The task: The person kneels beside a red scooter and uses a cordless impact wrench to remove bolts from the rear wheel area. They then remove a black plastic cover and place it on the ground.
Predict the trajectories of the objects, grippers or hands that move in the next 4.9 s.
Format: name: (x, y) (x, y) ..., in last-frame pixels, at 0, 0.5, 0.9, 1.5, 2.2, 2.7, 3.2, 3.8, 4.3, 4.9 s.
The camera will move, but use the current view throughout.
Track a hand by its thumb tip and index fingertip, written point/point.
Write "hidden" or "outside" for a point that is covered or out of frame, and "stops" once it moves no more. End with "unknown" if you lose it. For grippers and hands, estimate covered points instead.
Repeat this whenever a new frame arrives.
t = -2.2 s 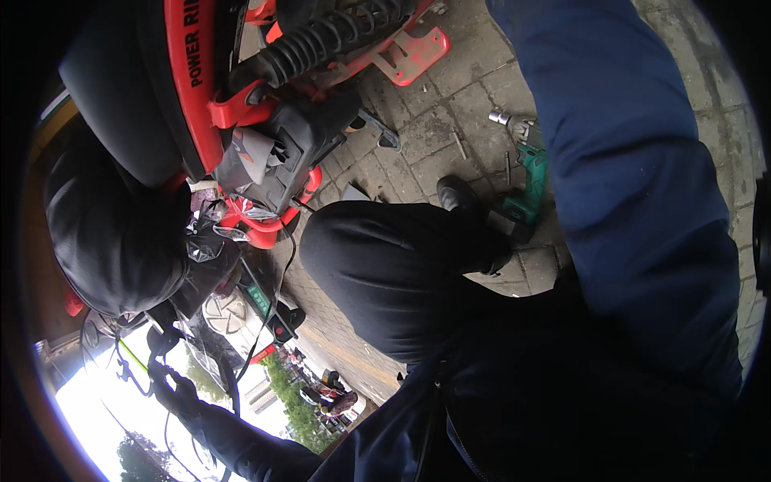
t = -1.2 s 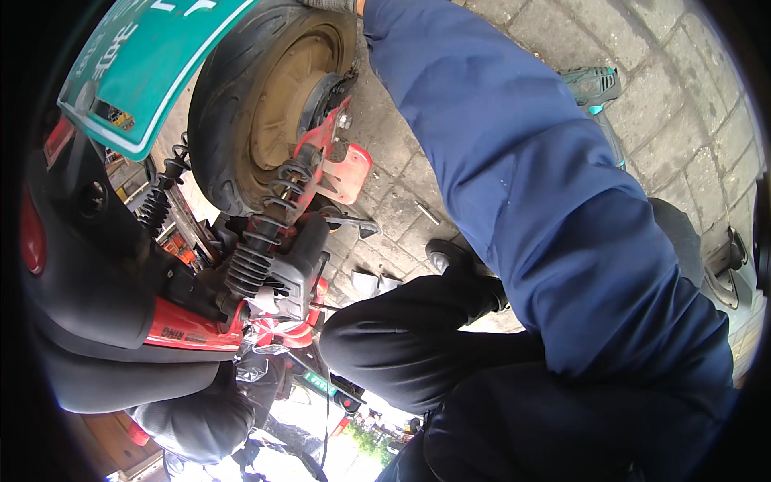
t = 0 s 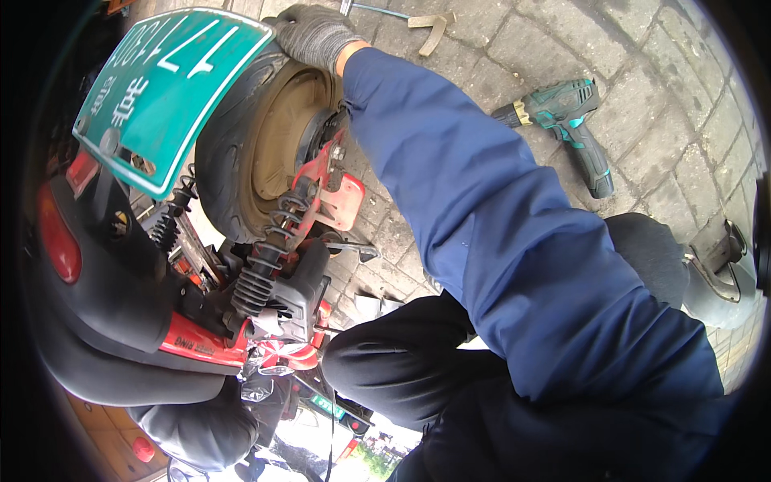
strip of tan tape: (432, 29) (432, 29) (466, 16) (450, 20) (365, 98) (478, 169) (573, 234) (602, 231) (599, 263) (574, 212)
left hand: (125, 273)/(119, 266) (209, 443)/(199, 436) outside (280, 457)/(276, 456) (338, 145)/(398, 122) (441, 140)/(428, 112) (519, 153)/(513, 129) (534, 145)/(539, 112) (518, 160)/(528, 133) (512, 118)/(524, 107)
right hand: (264, 26)/(285, 17) (407, 43)/(420, 21) (424, 32)/(432, 17) (448, 20)/(452, 9) (346, 84)/(337, 64) (454, 96)/(441, 70) (544, 159)/(540, 140) (589, 165)/(587, 145) (584, 182)/(578, 158) (535, 144)/(536, 132)

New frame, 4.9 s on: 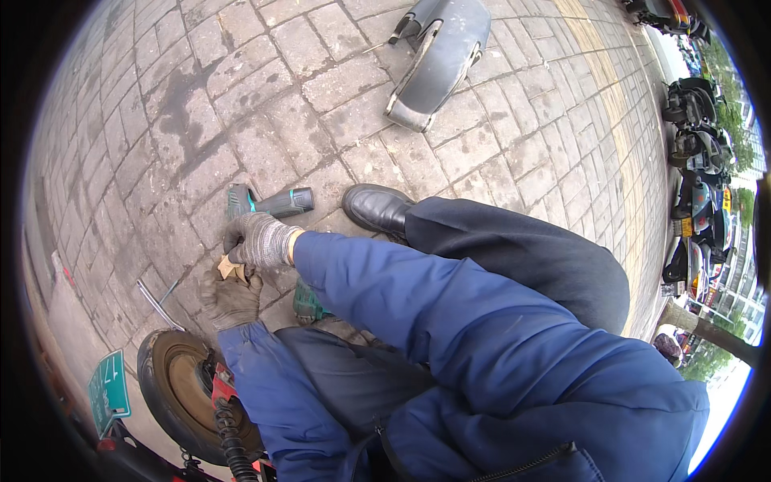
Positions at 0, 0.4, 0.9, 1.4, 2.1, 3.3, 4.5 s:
black plastic fender cover: (441, 58) (441, 58) (441, 58) (431, 53) (141, 188) (158, 338) (215, 419)
strip of tan tape: (231, 268) (107, 259) hidden hidden hidden hidden hidden
left hand: (215, 270)/(224, 253) (122, 268)/(131, 258) (233, 249)/(235, 242) (258, 242)/(257, 239) (218, 296)/(217, 285) (249, 441)/(246, 435) (253, 462)/(252, 451)
right hand: (233, 261)/(233, 255) (245, 127)/(251, 120) (481, 37)/(486, 49) (458, 35)/(469, 48) (100, 166)/(123, 157) (143, 303)/(150, 322) (196, 458)/(187, 436)

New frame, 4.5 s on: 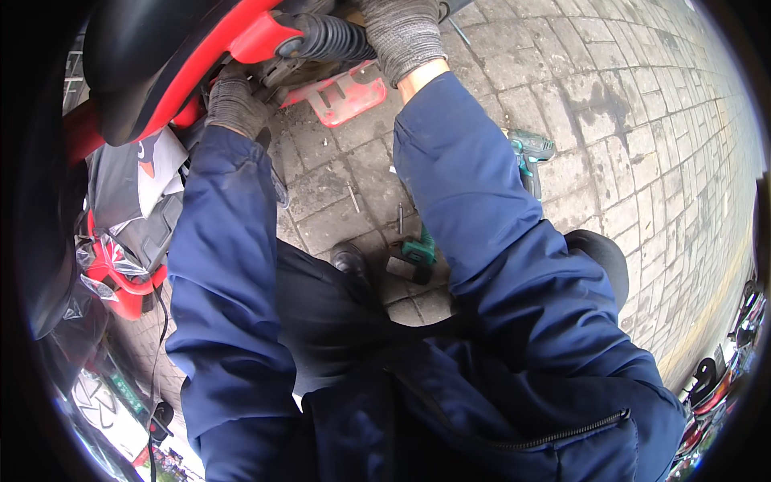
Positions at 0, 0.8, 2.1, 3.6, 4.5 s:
black plastic fender cover: (331, 24) (383, 18) (388, 26) outside outside
left hand: (246, 52)/(258, 56) (242, 67)/(252, 70) (300, 84)/(245, 74) (218, 80)/(239, 78) (242, 81)/(241, 93)
right hand: outside outside (486, 2)/outside outside (472, 4)/(447, 8)

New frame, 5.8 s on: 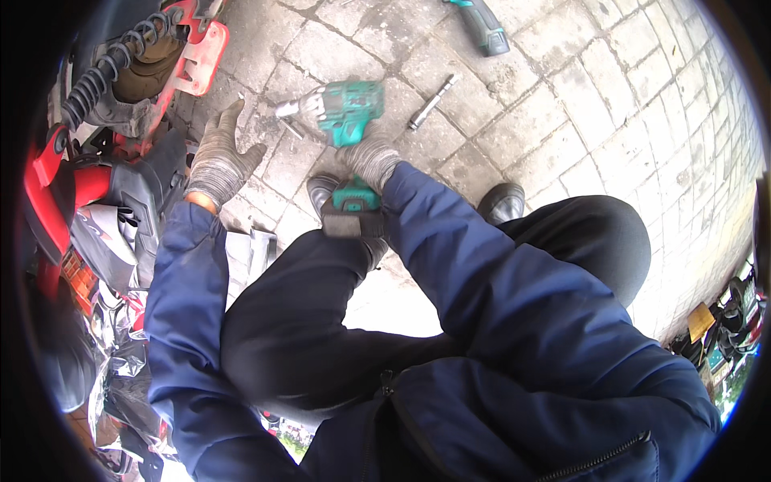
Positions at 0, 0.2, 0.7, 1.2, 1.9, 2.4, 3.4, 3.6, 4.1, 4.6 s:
green cordless impact wrench: (348, 139) (356, 152) (500, 139) (401, 148) (345, 172) (350, 172) (370, 167) (376, 168) (383, 166) (395, 162)
short chrome socket: (287, 110) (284, 128) (323, 120) (367, 112) hidden hidden hidden hidden hidden hidden
long chrome socket extension: (432, 102) (432, 102) (432, 102) (336, 92) (307, 100) (314, 100) (326, 91) (337, 99) (345, 100) (369, 87)
left hand: (257, 144)/(242, 102) (286, 136)/(283, 115) (421, 102)/(415, 72) (332, 67)/(335, 73) (276, 84)/(288, 88) (298, 79)/(307, 91) (296, 75)/(301, 75) (306, 81)/(314, 84) (310, 81)/(315, 86) (354, 107)/(340, 104)
right hand: (332, 155)/(346, 134) (343, 166)/(349, 137) (497, 121)/(494, 111) (405, 142)/(404, 121) (345, 166)/(346, 159) (344, 171)/(349, 167) (369, 157)/(365, 143) (380, 161)/(375, 148) (387, 161)/(381, 149) (402, 150)/(396, 139)

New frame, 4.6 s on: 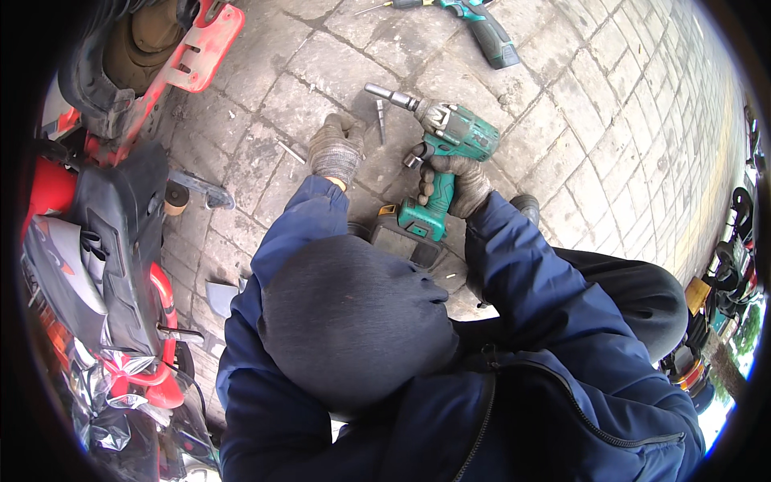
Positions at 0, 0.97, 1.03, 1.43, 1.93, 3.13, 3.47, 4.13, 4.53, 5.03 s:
green cordless impact wrench: (446, 166) (430, 175) (429, 175) (429, 171) (435, 160) (400, 112) (364, 96) (358, 81) (349, 83) (346, 80)
black plastic fender cover: (89, 66) (89, 66) (89, 66) (89, 66) (89, 66) (89, 66) outside hidden hidden hidden
long chrome socket extension: (392, 96) (360, 119) (362, 119) (371, 100) (377, 91) (338, 20) (314, 3) outside outside outside
metal screwdriver bit: (346, 134) (326, 111) (327, 111) (341, 81) (353, 71) outside outside outside outside outside
small silver screw: hidden hidden hidden hidden (304, 87) outside outside outside outside hidden
left hand: (361, 129)/(342, 126) (305, 93)/(307, 90) (308, 100)/(312, 99) (309, 90)/(308, 95) (306, 90)/(301, 87) (178, 42)/(163, 48) unknown
right hand: (432, 162)/(420, 154) (409, 171)/(401, 161) (406, 178)/(400, 168) (416, 167)/(402, 157) (421, 160)/(408, 152) (385, 105)/(364, 97) (343, 83)/(327, 78) (332, 67)/(321, 64) (323, 68)/(311, 67) (317, 63)/(313, 64)

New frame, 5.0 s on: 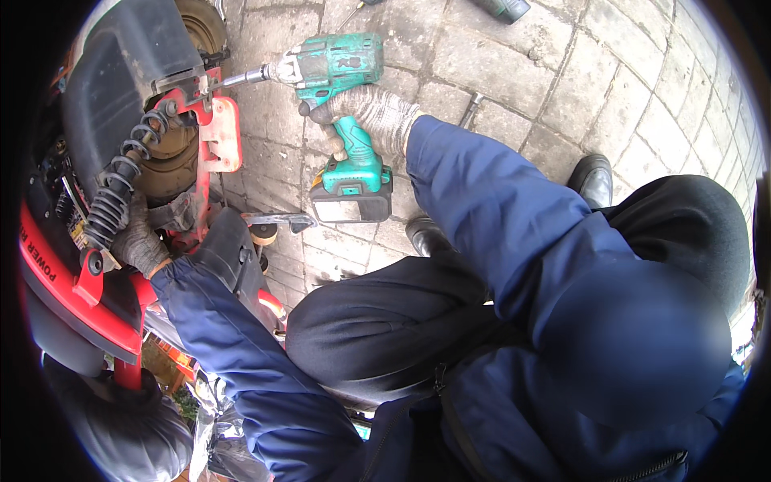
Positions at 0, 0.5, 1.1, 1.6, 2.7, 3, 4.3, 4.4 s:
green cordless impact wrench: (347, 116) (335, 117) (325, 139) (325, 132) (428, 125) (430, 132) (442, 143) (444, 141)
black plastic fender cover: (127, 78) (124, 81) (125, 87) (124, 86) (119, 109) stops
long chrome socket extension: (247, 76) (244, 76) (246, 87) (243, 86) (343, 67) (338, 90) (329, 107) (328, 109)
metal screwdriver bit: (217, 84) (214, 85) (214, 89) (211, 90) (300, 73) (298, 95) (280, 122) (280, 124)
left hand: (97, 216)/(102, 197) (95, 217)/(103, 207) (95, 218)/(100, 206) (99, 216)/(104, 199) (284, 153)/(277, 154) (289, 140)/(290, 140) (252, 133)/(257, 124) (250, 132)/(256, 125)
right hand: (311, 117)/(311, 115) (301, 117)/(302, 118) (298, 145)/(295, 136) (299, 139)/(294, 128) (414, 123)/(398, 114) (413, 142)/(397, 129) (427, 157)/(403, 136) (426, 157)/(404, 138)

